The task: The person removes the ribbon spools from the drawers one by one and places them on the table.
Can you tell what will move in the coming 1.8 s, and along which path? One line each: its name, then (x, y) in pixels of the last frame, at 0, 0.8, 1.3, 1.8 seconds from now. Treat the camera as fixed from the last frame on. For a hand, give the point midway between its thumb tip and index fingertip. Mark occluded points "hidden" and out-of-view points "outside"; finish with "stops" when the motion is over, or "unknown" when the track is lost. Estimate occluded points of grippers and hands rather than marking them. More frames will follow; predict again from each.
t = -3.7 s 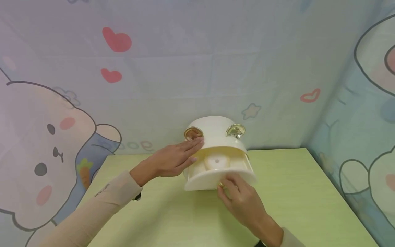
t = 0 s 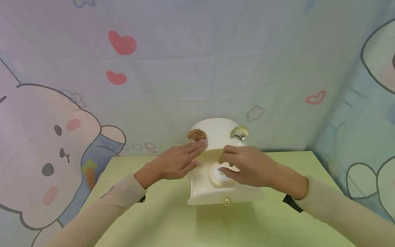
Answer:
right hand: (219, 167) (215, 174) (215, 175) (213, 177)

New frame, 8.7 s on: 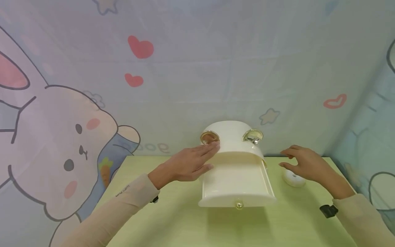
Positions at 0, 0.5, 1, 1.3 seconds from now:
right hand: (274, 159) (267, 158) (262, 162) (258, 172)

